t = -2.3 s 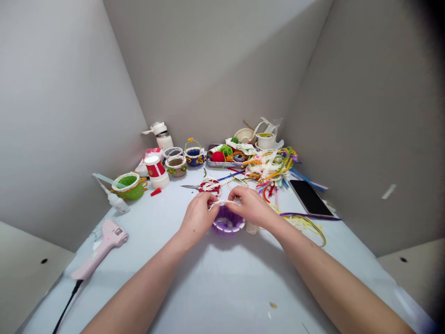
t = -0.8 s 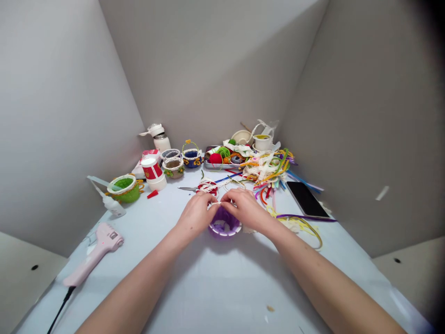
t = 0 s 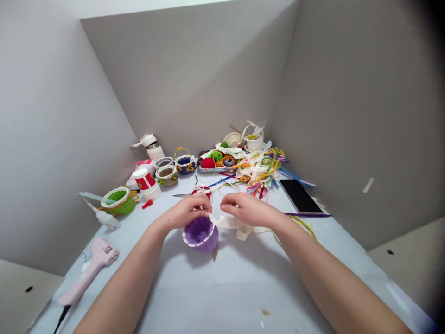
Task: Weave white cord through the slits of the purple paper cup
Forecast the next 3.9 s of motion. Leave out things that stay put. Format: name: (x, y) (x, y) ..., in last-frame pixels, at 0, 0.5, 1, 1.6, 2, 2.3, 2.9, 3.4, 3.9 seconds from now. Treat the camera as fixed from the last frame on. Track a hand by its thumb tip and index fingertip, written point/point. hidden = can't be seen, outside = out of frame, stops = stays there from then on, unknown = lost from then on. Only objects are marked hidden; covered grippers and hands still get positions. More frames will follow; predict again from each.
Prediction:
purple paper cup: (200, 233) (196, 238) (199, 235) (211, 231) stops
cream lace ribbon: (236, 226) (226, 258) (229, 257) (254, 228) stops
white cord: (202, 190) (202, 190) (202, 190) (202, 190) (202, 190) (216, 185) (213, 185) (205, 188) (204, 188)
left hand: (212, 213)/(211, 216) (208, 217)/(208, 222) (209, 214)/(209, 217) (206, 213)/(207, 218) (208, 214)/(207, 208) (200, 194)/(199, 191) (200, 195)/(200, 196) (196, 196)/(196, 199) (196, 197)/(197, 199)
right hand: (223, 206)/(223, 212) (221, 247)/(227, 251) (230, 236)/(233, 237) (268, 180)/(270, 183) (263, 183)/(265, 187) (242, 182)/(241, 183) (224, 169)/(224, 171) (220, 175)/(217, 176) (229, 182)/(227, 184)

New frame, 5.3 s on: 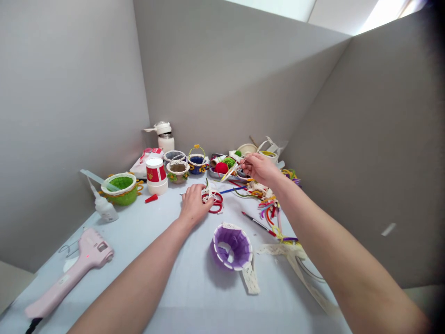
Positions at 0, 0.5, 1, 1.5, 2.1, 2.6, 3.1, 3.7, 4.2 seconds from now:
white cord: (236, 169) (228, 180) (239, 179) (240, 178) (299, 160) (371, 177) (408, 221) (240, 188) (226, 192)
thin white tape roll: (230, 172) (219, 202) (221, 196) (219, 193) (211, 192) (205, 181) (206, 176) (217, 178) (223, 183)
left hand: (211, 197)/(206, 189) (221, 196)/(225, 199) (220, 193)/(222, 197) (218, 196)/(221, 198) (216, 199)/(218, 201) (209, 193)/(212, 192) (207, 190)/(209, 188) (214, 193)/(216, 192) (219, 199)/(222, 198)
right hand: (242, 158)/(245, 161) (230, 172)/(232, 173) (244, 170)/(250, 171) (254, 165)/(259, 166) (322, 139)/(335, 145) unknown

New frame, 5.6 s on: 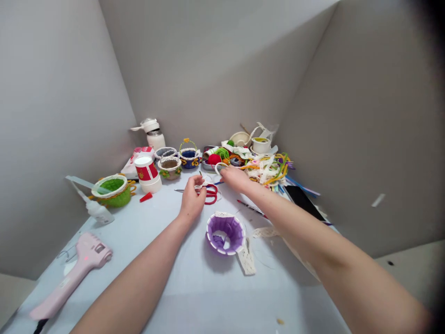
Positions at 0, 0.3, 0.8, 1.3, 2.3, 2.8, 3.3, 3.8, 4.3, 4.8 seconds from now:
white cord: (203, 186) (211, 185) (231, 195) (223, 194) (218, 182) (254, 162) (283, 171) (211, 189) (223, 183) (216, 181)
left hand: (204, 188)/(202, 178) (206, 188)/(205, 183) (211, 188)/(209, 187) (211, 190)/(210, 189) (221, 186)/(219, 192) (213, 188)/(212, 192) (208, 186)/(205, 190) (213, 191)/(211, 195) (211, 195)/(210, 199) (200, 180)/(198, 187)
right hand: (221, 181)/(223, 180) (225, 183)/(226, 183) (262, 208)/(256, 211) (237, 210)/(239, 213) (220, 171)/(220, 173) (301, 124)/(308, 120) (348, 138)/(343, 131) (211, 189)/(217, 193) (234, 171)/(238, 177) (231, 176)/(234, 182)

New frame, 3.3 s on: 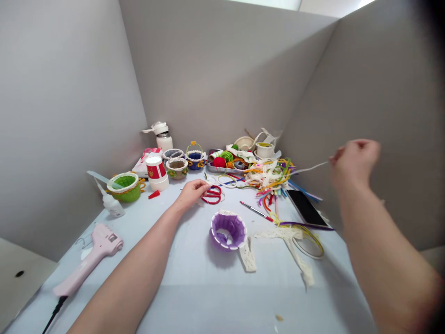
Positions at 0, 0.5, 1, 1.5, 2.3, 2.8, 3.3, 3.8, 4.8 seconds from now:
white cord: (285, 173) (216, 188) (227, 184) (220, 182) (227, 186) (229, 182) (229, 184) (228, 180) (268, 145)
left hand: (213, 186)/(210, 190) (218, 190)/(216, 194) (216, 193)/(214, 198) (206, 179)/(204, 186) (215, 195)/(214, 201) (218, 194)/(210, 196) (221, 196)/(218, 198) (208, 185)/(208, 183) (203, 173)/(201, 178)
right hand: (348, 145)/(343, 138) (216, 188)/(221, 193) (238, 173)/(242, 179) (235, 177)/(238, 183) (238, 181)/(242, 186) (243, 172)/(248, 177) (239, 179)/(243, 183) unknown

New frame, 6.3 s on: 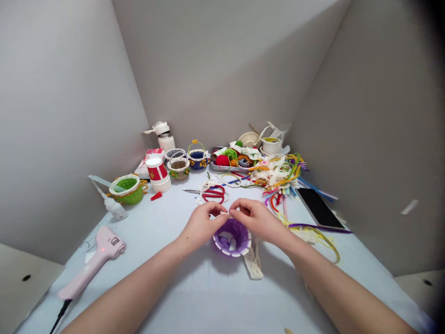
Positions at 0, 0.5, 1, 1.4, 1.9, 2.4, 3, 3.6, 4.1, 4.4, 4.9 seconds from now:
purple paper cup: (232, 237) (234, 237) (235, 237) (235, 237) (234, 237) (249, 243) (245, 244) (239, 230) stops
cream lace ribbon: (254, 261) (254, 261) (257, 260) (257, 260) (257, 260) (284, 241) (278, 238) (289, 248) (257, 242) (257, 242) (274, 233)
white cord: (227, 213) (227, 214) (224, 214) (226, 215) (224, 216) (236, 224) (235, 221) (229, 210) stops
left hand: (227, 214)/(227, 214) (226, 218)/(228, 214) (226, 216)/(225, 214) (225, 216)/(226, 218) (223, 218)/(223, 219) (239, 234)/(233, 224) (232, 220)/(230, 221) (227, 213)/(226, 213) stops
right hand: (231, 211)/(230, 215) (232, 216)/(230, 216) (232, 215)/(230, 219) (233, 216)/(229, 217) (233, 216)/(229, 216) (239, 219)/(239, 221) (240, 219)/(243, 221) (235, 211)/(233, 211) (235, 212)/(232, 213) (236, 210)/(233, 211) (239, 206)/(237, 209)

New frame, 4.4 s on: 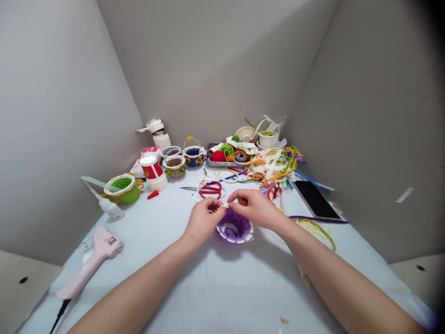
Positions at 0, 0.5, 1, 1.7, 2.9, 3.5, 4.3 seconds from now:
cream lace ribbon: (253, 236) (270, 226) (273, 224) (275, 226) (276, 226) (273, 225) (261, 235)
right hand: (232, 206)/(229, 206) (234, 201)/(233, 204) (241, 206)/(231, 203) (243, 204)/(240, 203) (253, 216)/(266, 219) (243, 204)/(238, 203) (238, 208)/(240, 211)

